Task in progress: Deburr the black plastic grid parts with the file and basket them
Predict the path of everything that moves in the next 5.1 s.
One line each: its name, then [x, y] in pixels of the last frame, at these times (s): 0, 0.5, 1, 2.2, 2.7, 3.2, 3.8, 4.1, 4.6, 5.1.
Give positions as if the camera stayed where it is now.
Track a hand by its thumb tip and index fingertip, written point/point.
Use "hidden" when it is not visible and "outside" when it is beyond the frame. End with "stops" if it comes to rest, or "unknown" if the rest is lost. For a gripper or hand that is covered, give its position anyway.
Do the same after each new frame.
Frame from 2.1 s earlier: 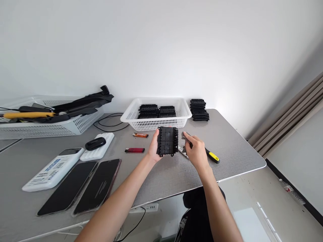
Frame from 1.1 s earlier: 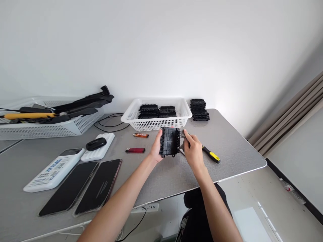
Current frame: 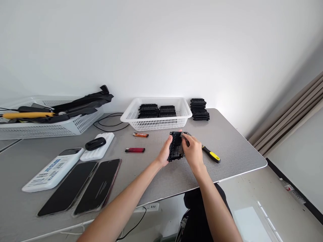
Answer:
black plastic grid part: [176, 146] [174, 146] [171, 143] [167, 140] [167, 139] [167, 139] [174, 144] [174, 148] stops
gray sandpaper scrap: [183, 138] [181, 138] [175, 144] [170, 155] [168, 159] [173, 155] [177, 144] [175, 146] [183, 143] [181, 143]
left hand: [171, 135]/[181, 130] [171, 136]/[179, 131] [163, 131]/[173, 127] [156, 129]/[169, 125] [156, 129]/[167, 124] [155, 128]/[168, 124] [166, 132]/[177, 129] [171, 135]/[181, 132] stops
right hand: [184, 139]/[181, 134] [182, 140]/[180, 137] [177, 145]/[173, 143] [174, 148]/[171, 143] [174, 150]/[171, 152] [176, 146]/[172, 143] [181, 140]/[175, 135] [178, 140]/[174, 134] [186, 138]/[181, 138] [185, 138]/[181, 135]

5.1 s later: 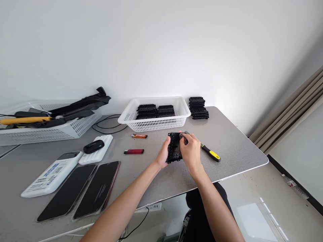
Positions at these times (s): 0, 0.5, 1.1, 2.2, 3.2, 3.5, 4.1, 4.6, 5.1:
black plastic grid part: [175, 147] [172, 146] [171, 142] [173, 144] [169, 141] stops
gray sandpaper scrap: [180, 143] [172, 147] [172, 148] [169, 149] [166, 156] [171, 154] [171, 154] [172, 152] [167, 149]
left hand: [170, 135]/[180, 131] [165, 133]/[177, 129] [161, 131]/[175, 129] [166, 133]/[179, 129] [158, 130]/[172, 127] [157, 130]/[170, 127] [161, 131]/[172, 128] [157, 129]/[169, 126] [156, 130]/[170, 127]
right hand: [184, 138]/[179, 135] [176, 142]/[172, 136] [174, 143]/[168, 140] [175, 143]/[168, 136] [172, 157]/[167, 160] [176, 155]/[171, 157] [177, 157]/[171, 158] [178, 156]/[170, 154] [172, 150]/[167, 144]

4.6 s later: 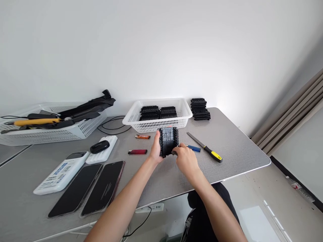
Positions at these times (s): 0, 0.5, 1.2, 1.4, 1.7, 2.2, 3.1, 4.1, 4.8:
black plastic grid part: [169, 141] [170, 141] [171, 143] [175, 146] [176, 147] [169, 141] [174, 147] [169, 142] [169, 141]
gray sandpaper scrap: [175, 153] [170, 149] [177, 147] [174, 146] [173, 148] [166, 162] [178, 145] [171, 153] [169, 162]
left hand: [160, 130]/[172, 127] [159, 131]/[173, 128] [162, 132]/[174, 128] [169, 135]/[180, 131] [169, 135]/[181, 131] [158, 132]/[172, 128] [172, 135]/[179, 130] [166, 133]/[171, 127] [161, 131]/[169, 126]
right hand: [180, 156]/[172, 155] [174, 150]/[169, 145] [182, 142]/[176, 137] [179, 140]/[174, 135] [177, 143]/[170, 139] [170, 155]/[164, 153] [183, 141]/[176, 134] [175, 152]/[165, 147] [173, 162]/[161, 162]

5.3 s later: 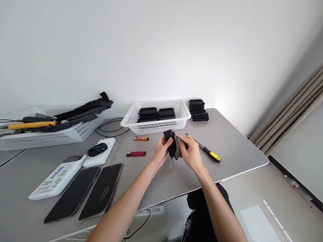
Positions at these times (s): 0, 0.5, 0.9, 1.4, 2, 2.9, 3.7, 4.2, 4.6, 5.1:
black plastic grid part: [171, 144] [173, 147] [172, 147] [165, 143] [171, 147] [175, 149] [166, 143] [177, 151] [172, 149] [172, 146]
gray sandpaper scrap: [178, 148] [183, 145] [183, 144] [182, 157] [182, 144] [188, 142] [174, 159] [185, 140] [176, 146] [181, 147]
left hand: [172, 137]/[172, 135] [175, 139]/[172, 135] [174, 139]/[172, 136] [165, 133]/[164, 135] [172, 137]/[172, 137] [171, 137]/[174, 140] [157, 132]/[162, 136] [173, 138]/[174, 145] [167, 135]/[169, 142] [165, 134]/[169, 135]
right hand: [181, 142]/[175, 135] [186, 141]/[181, 135] [186, 143]/[180, 136] [183, 150]/[174, 148] [187, 144]/[180, 137] [191, 138]/[187, 132] [177, 158]/[169, 160] [189, 141]/[183, 134] [181, 149]/[172, 145] [183, 145]/[177, 139]

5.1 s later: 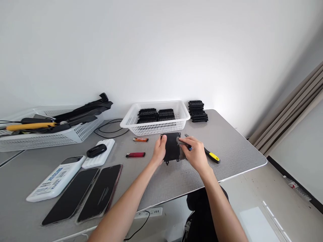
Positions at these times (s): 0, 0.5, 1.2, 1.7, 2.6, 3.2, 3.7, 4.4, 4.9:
black plastic grid part: [171, 147] [174, 150] [178, 152] [175, 149] [176, 152] [168, 144] [172, 139] [174, 145] [176, 141]
gray sandpaper scrap: [180, 148] [171, 148] [185, 141] [169, 153] [179, 141] [180, 159] [182, 150] [185, 143] [187, 142]
left hand: [165, 135]/[168, 136] [162, 137]/[172, 138] [167, 139]/[175, 139] [158, 138]/[177, 139] [164, 138]/[172, 138] [161, 134]/[164, 135] [169, 138]/[167, 135] [175, 143]/[172, 138] [175, 144]/[170, 139]
right hand: [183, 145]/[177, 140] [177, 150]/[168, 147] [187, 141]/[181, 136] [174, 154]/[164, 154] [184, 144]/[176, 141] [181, 154]/[172, 155] [185, 142]/[184, 140] [191, 143]/[182, 139] [192, 139]/[188, 135]

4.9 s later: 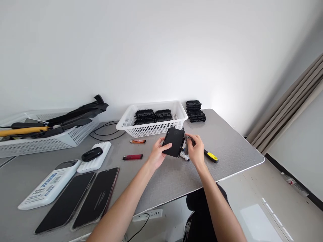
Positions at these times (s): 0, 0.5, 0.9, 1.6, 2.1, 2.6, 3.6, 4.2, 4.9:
black plastic grid part: [174, 142] [175, 148] [172, 147] [164, 143] [171, 147] [164, 142] [169, 145] [165, 139] [164, 139]
gray sandpaper scrap: [185, 143] [186, 143] [183, 145] [182, 159] [184, 142] [179, 154] [174, 159] [175, 157] [177, 156]
white lighter: [184, 156] [184, 156] [184, 156] [184, 156] [184, 156] hidden hidden hidden [187, 145]
left hand: [173, 144]/[168, 140] [180, 146]/[178, 141] [177, 146]/[175, 140] [169, 141]/[165, 137] [175, 145]/[171, 139] [168, 141]/[164, 137] [165, 145]/[164, 149] [154, 135]/[171, 135] [151, 136]/[169, 135]
right hand: [190, 139]/[186, 135] [189, 141]/[183, 135] [185, 143]/[179, 138] [181, 151]/[175, 153] [188, 140]/[183, 134] [181, 150]/[172, 147] [176, 144]/[173, 140] [175, 143]/[177, 145] [187, 147]/[185, 141]

